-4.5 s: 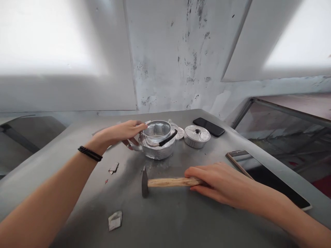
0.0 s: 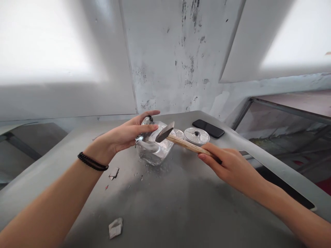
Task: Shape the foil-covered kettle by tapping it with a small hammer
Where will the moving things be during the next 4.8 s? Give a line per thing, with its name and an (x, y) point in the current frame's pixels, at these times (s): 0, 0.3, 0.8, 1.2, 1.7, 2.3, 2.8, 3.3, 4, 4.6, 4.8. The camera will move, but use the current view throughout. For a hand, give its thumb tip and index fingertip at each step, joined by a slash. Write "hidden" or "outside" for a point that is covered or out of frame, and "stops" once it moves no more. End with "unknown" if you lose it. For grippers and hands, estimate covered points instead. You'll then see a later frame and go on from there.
small wooden-handled hammer: (187, 145) (187, 143) (197, 130) (187, 144) (185, 146) (185, 148) (183, 149) (194, 141) (194, 139) (189, 140) (194, 134)
left hand: (163, 126)/(161, 114) (161, 126)/(160, 114) (163, 127)/(162, 115) (163, 127)/(163, 116) (162, 126)/(162, 117) (163, 127)/(163, 117) (163, 128)/(164, 118) (162, 130)/(164, 121) (159, 129)/(163, 122) (160, 125)/(160, 122) (161, 123)/(157, 126)
right hand: (200, 154)/(209, 163) (201, 152)/(208, 161) (204, 150)/(212, 160) (199, 156)/(209, 165) (196, 158)/(206, 166) (197, 159)/(206, 167) (196, 160)/(205, 168) (199, 159)/(209, 168) (199, 159)/(211, 169) (198, 155)/(209, 165) (201, 150)/(208, 161)

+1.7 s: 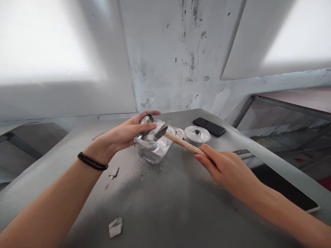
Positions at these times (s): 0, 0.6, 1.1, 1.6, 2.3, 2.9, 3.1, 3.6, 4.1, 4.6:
foil-covered silver kettle: (154, 141) (154, 141) (154, 142) (156, 143) (154, 144) (152, 145) (155, 143) (154, 139) (155, 135) (157, 132)
small wooden-handled hammer: (185, 145) (185, 147) (184, 147) (195, 140) (195, 138) (189, 139) (195, 133) (195, 132) (188, 140) (189, 137)
left hand: (162, 125)/(163, 115) (162, 126)/(163, 115) (163, 126)/(164, 116) (162, 129)/(164, 119) (159, 128)/(163, 120) (160, 124)/(160, 120) (161, 121)/(157, 124) (156, 122)/(152, 127) (155, 115)/(150, 112) (160, 125)/(147, 107)
right hand: (197, 157)/(207, 165) (198, 158)/(208, 166) (197, 160)/(207, 167) (200, 159)/(210, 167) (200, 158)/(212, 168) (199, 154)/(210, 164) (202, 149)/(209, 160) (202, 147)/(206, 157) (195, 152)/(206, 163) (198, 148)/(206, 159)

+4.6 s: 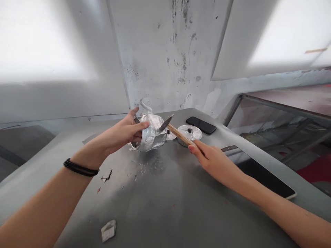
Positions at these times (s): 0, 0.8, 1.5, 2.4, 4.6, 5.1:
foil-covered silver kettle: (150, 132) (147, 150) (147, 150) (142, 143) hidden (166, 148)
small wooden-handled hammer: (181, 136) (196, 123) (186, 132) (176, 149) (177, 166) (178, 161)
left hand: (152, 125)/(139, 108) (165, 139)/(164, 127) (138, 128)/(135, 125) (141, 132)/(145, 122) unknown
right hand: (190, 147)/(198, 157) (201, 139)/(200, 147) (194, 146)/(194, 155) (187, 158)/(197, 164) (211, 184)/(179, 168) unknown

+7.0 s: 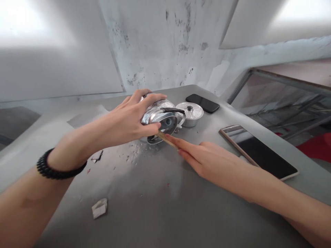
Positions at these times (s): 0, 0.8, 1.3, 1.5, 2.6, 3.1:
small wooden-handled hammer: (168, 140) (168, 136) (167, 134) (167, 136) (169, 132) (166, 137)
right hand: (186, 155)/(165, 133) (181, 147)/(163, 125) (180, 148)/(163, 127) (179, 147)/(163, 127) (183, 148)/(166, 128) (185, 151)/(166, 133)

